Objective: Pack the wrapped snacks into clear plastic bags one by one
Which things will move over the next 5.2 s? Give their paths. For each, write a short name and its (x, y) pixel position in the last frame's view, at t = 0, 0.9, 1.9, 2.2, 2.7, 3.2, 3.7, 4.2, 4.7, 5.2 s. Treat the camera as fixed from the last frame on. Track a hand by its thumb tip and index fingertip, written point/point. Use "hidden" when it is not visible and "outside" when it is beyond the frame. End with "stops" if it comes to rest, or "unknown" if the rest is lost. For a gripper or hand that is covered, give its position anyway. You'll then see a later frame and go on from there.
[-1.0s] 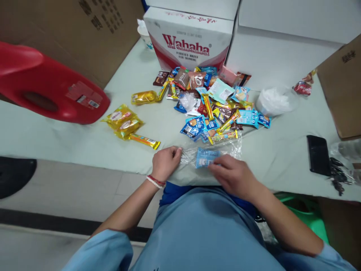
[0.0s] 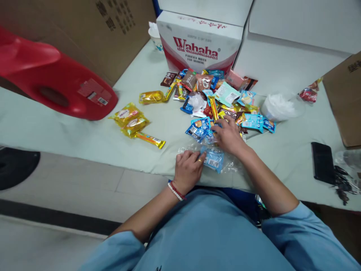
light blue snack packet: (213, 160) (205, 157) (216, 161) (218, 163) (213, 158) (223, 154) (332, 110) (305, 93) stops
clear plastic bag: (213, 159) (208, 158) (220, 160) (220, 163) (214, 158) (224, 153) (332, 109) (305, 93) stops
left hand: (202, 161)/(207, 155) (197, 153)/(202, 147) (215, 168)/(221, 164) (216, 167)/(216, 169) (212, 164)/(209, 150) (223, 176)/(234, 162) (192, 159)/(195, 155) (193, 159)/(197, 156) (192, 160)/(196, 156) (192, 161)/(196, 159)
right hand: (215, 136)/(212, 130) (209, 169)/(200, 164) (218, 178)/(210, 168) (230, 169)/(230, 166) (219, 165)/(213, 164) (227, 164)/(220, 159) (336, 113)/(344, 114) (311, 95)/(316, 91) (297, 91)/(296, 90) (300, 102)/(305, 101)

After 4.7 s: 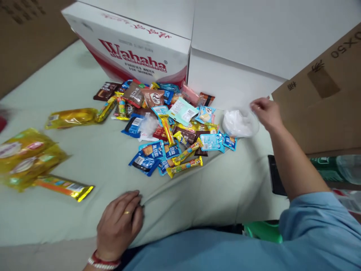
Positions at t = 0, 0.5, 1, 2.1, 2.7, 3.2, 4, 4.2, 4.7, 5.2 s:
clear plastic bag: hidden (257, 121) (187, 191) (185, 197) (186, 194) (187, 196) (173, 190) (175, 188) (158, 200) (145, 210)
left hand: (138, 203)/(144, 199) (137, 207)/(144, 202) (174, 201)/(174, 193) (168, 199)/(170, 192) (179, 214)/(176, 191) (178, 220)/(171, 199) (122, 191)/(128, 192) (120, 187)/(127, 190) (103, 193)/(120, 193) (89, 206)/(121, 193)
right hand: (252, 108)/(251, 107) (252, 125)/(257, 124) (189, 194)/(196, 193) (192, 204)/(195, 197) (187, 199)/(189, 195) (199, 196)/(208, 190) (205, 195)/(210, 192) (208, 191)/(211, 189) (189, 208)/(185, 208) (162, 221)/(161, 221)

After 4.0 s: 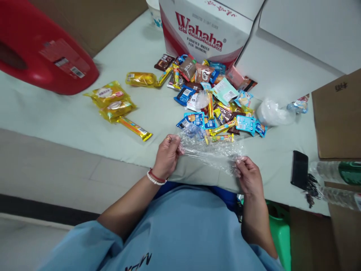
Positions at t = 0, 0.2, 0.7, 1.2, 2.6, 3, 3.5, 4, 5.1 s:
clear plastic bag: (210, 151) (209, 150) (199, 153) (192, 156) (213, 168) (211, 167) (204, 169) stops
reddish-brown snack packet: (203, 74) (203, 74) (203, 74) (203, 74) (203, 74) (203, 74) (203, 74) (203, 74) (205, 159)
left hand: (182, 135)/(178, 141) (179, 133)/(177, 140) (173, 132)/(174, 140) (172, 133)/(178, 138) (197, 163)/(201, 152) (189, 159)/(194, 145) (188, 157)/(193, 145) (189, 157)/(192, 145) (191, 163)/(191, 140)
right hand: (236, 160)/(238, 161) (237, 159)/(237, 160) (224, 164)/(221, 163) (203, 167)/(202, 167) (238, 153)/(239, 156) (252, 151)/(252, 151) (191, 112)/(183, 100) (211, 95)/(210, 96) (219, 159)/(212, 154)

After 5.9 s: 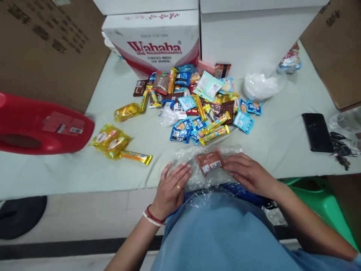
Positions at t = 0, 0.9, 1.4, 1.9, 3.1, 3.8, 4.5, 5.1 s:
clear plastic bag: (209, 172) (213, 171) (212, 162) (212, 161) (213, 158) stops
left hand: (182, 181)/(193, 170) (180, 188)/(198, 182) (184, 171)/(189, 173) (209, 201)/(198, 167) (210, 183)/(209, 170) (189, 161)/(185, 154) (188, 155)/(187, 158) (191, 158)/(188, 162)
right hand: (231, 173)/(220, 168) (240, 185)/(226, 183) (240, 163)/(238, 166) (232, 147)/(233, 150) (232, 142)/(231, 144) (220, 159)/(211, 156) (211, 162)/(202, 156) (212, 162)/(202, 157)

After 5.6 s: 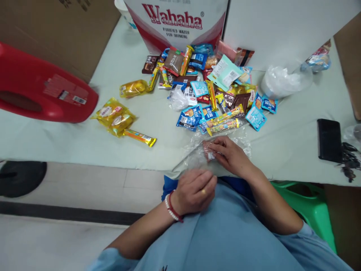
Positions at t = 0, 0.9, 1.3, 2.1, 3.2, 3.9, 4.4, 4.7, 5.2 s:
clear plastic bag: (215, 151) (213, 148) (214, 151) (230, 148) (214, 147) (268, 135) (320, 82) (317, 76) (312, 65)
reddish-brown snack packet: (213, 151) (219, 151) (217, 151) (225, 148) (214, 147) (268, 135) (320, 82) (318, 76) (313, 64)
left hand: (207, 180)/(214, 176) (209, 158)/(216, 149) (179, 148)/(183, 144) (220, 157)/(228, 148) (212, 152)/(209, 139) (209, 151)/(211, 141) (180, 153)/(182, 148) stops
right hand: (214, 153)/(206, 146) (214, 138)/(213, 141) (223, 159)/(209, 159) (230, 170)/(218, 163) (216, 153)/(210, 145) (280, 140)/(283, 135) (316, 80)/(328, 79) unknown

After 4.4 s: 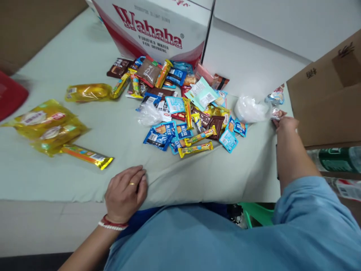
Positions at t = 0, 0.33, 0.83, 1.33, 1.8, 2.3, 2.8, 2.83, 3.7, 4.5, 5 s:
clear plastic bag: (278, 114) (276, 110) (272, 102) stops
reddish-brown snack packet: (278, 114) (276, 110) (273, 102) stops
clear plastic bag: hidden hidden hidden (254, 110) (253, 110) (250, 110) (230, 146) (220, 153) (181, 175) (186, 180) (194, 170)
left hand: (145, 177)/(148, 172) (143, 178)/(147, 171) (142, 178)/(147, 172) (142, 178)/(147, 172) (143, 177)/(147, 174) (143, 177)/(147, 174) (162, 189)/(161, 176) (169, 191)/(166, 173) (169, 180)/(168, 181) (148, 178)/(151, 177) (176, 181)/(181, 174)

